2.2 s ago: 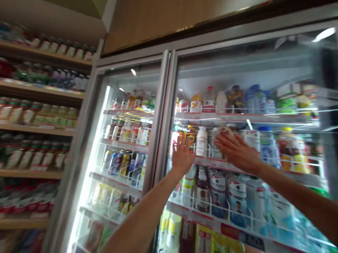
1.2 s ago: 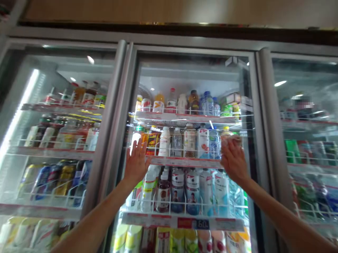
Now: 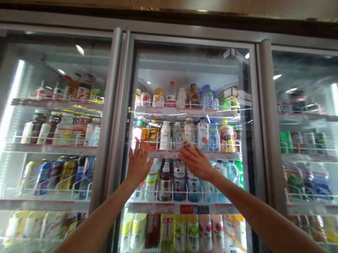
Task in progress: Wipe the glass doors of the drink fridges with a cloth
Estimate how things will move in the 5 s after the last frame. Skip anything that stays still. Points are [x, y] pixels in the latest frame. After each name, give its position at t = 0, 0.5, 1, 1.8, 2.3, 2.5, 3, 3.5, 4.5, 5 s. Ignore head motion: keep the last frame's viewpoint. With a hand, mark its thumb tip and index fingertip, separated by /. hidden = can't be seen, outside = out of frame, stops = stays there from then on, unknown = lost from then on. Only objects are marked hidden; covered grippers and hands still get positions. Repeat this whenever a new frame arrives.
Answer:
small pale crumpled cloth: [186, 149] [198, 136] [188, 150] [149, 127] [161, 117] [172, 119] [152, 111] [149, 114] [189, 149] [207, 140]
left hand: [152, 156]/[148, 142] [150, 168]/[149, 154] [150, 173]/[149, 159] [164, 131]/[158, 122] [172, 124]/[167, 113] [174, 126]/[173, 116] [164, 119]/[161, 110] [167, 125]/[164, 114] [184, 154]/[189, 143] [205, 147]/[211, 138]
right hand: [190, 154]/[181, 144] [193, 157]/[186, 147] [184, 165]/[178, 152] [217, 143]/[220, 130] [220, 141]/[224, 127] [220, 141]/[224, 128] [222, 141]/[223, 128] [223, 142]/[223, 130] [218, 138]/[221, 127] [234, 146]/[234, 134]

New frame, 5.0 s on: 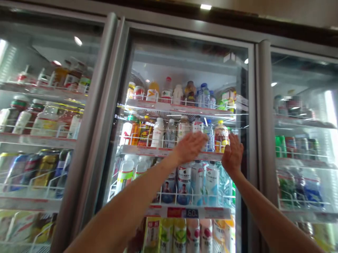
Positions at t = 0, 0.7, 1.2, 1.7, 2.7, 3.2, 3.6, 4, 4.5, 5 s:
small pale crumpled cloth: [200, 138] [182, 154] [133, 138] [178, 145] [229, 156] [189, 151] [169, 163] [144, 165] [165, 208] [194, 165]
left hand: [197, 145]/[204, 136] [172, 156]/[179, 144] [148, 155]/[150, 142] [173, 152]/[180, 141] [228, 169]/[236, 162] [190, 178]/[200, 169] [166, 188]/[177, 180] [144, 186]/[155, 178] [155, 206]/[167, 200] [193, 183]/[202, 174]
right hand: [227, 146]/[228, 133] [224, 146]/[225, 136] [224, 147]/[225, 136] [224, 147]/[226, 136] [260, 146]/[259, 132] [222, 161]/[222, 147] [210, 171]/[210, 158] [211, 172]/[210, 159] [211, 172]/[210, 159] [232, 186]/[233, 171]

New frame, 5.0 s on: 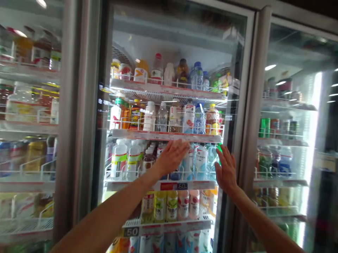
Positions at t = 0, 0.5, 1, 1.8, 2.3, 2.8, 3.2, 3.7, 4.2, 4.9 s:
small pale crumpled cloth: [183, 145] [213, 153] [214, 177] [174, 161] [141, 140] [145, 163] [151, 137] [122, 101] [146, 95] [184, 79]
left hand: [183, 161]/[190, 153] [210, 170]/[218, 162] [212, 179]/[221, 173] [171, 169]/[179, 162] [150, 158]/[156, 147] [137, 165]/[145, 156] [144, 141]/[151, 131] [139, 114]/[137, 102] [154, 105]/[152, 93] [192, 94]/[193, 84]
right hand: [216, 162]/[218, 149] [232, 177]/[233, 163] [234, 174]/[236, 161] [209, 165]/[210, 152] [196, 153]/[195, 142] [194, 155]/[192, 144] unknown

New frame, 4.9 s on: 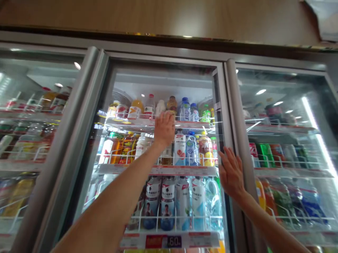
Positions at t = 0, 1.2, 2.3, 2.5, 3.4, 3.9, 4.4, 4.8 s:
small pale crumpled cloth: [168, 116] [186, 179] [137, 175] [126, 164] [113, 134] [149, 129] [166, 118] [197, 130]
left hand: [176, 129]/[178, 119] [180, 190]/[191, 183] [132, 187]/[142, 178] [124, 177]/[132, 166] [120, 142]/[121, 130] [143, 132]/[146, 122] [174, 132]/[176, 122] [203, 147]/[208, 138]
right hand: [221, 166]/[220, 151] [211, 168]/[210, 154] [191, 179]/[190, 165] [192, 180]/[190, 167] [191, 180]/[189, 168] [193, 180]/[190, 167] [221, 170]/[220, 154] [233, 175]/[232, 159]

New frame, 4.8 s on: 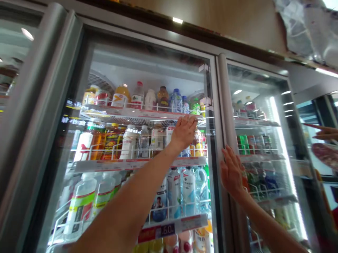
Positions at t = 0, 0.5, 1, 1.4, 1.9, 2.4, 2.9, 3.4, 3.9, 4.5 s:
small pale crumpled cloth: [190, 122] [180, 163] [135, 206] [117, 201] [101, 196] [103, 236] [110, 193] [141, 172] [156, 198] [149, 166]
left hand: [196, 138]/[201, 129] [178, 176]/[187, 167] [131, 211]/[144, 201] [104, 217]/[119, 205] [92, 234]/[107, 220] [87, 241]/[103, 229] [102, 211]/[114, 197] [137, 196]/[147, 183] [150, 202]/[162, 192] [147, 177]/[149, 160]
right hand: [223, 162]/[223, 148] [198, 158]/[196, 144] [181, 163]/[178, 151] [181, 164]/[178, 152] [181, 165]/[179, 152] [181, 165]/[179, 152] [181, 165]/[178, 152] [181, 166]/[179, 153] [181, 167]/[180, 153] [173, 172]/[169, 158]

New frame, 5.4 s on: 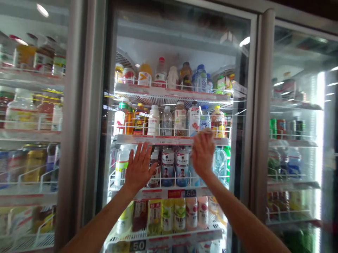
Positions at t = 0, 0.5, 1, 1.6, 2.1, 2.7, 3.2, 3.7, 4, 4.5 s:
small pale crumpled cloth: [206, 136] [185, 153] [183, 166] [228, 173] [217, 181] [212, 182] [193, 154] [157, 156] [147, 178] [126, 129]
left hand: [155, 162]/[151, 147] [155, 162]/[151, 147] [153, 170]/[150, 155] [151, 183]/[149, 167] [150, 190]/[148, 176] [145, 210]/[146, 191] [132, 220]/[141, 199] [109, 225]/[119, 204] [105, 233]/[116, 211] [100, 217]/[107, 195]
right hand: [198, 152]/[198, 139] [189, 166]/[184, 155] [188, 181]/[181, 170] [209, 185]/[209, 171] [211, 198]/[209, 186] [208, 193]/[202, 181] [187, 178]/[180, 167] [154, 180]/[145, 170] [149, 195]/[139, 188] [123, 156]/[111, 147]

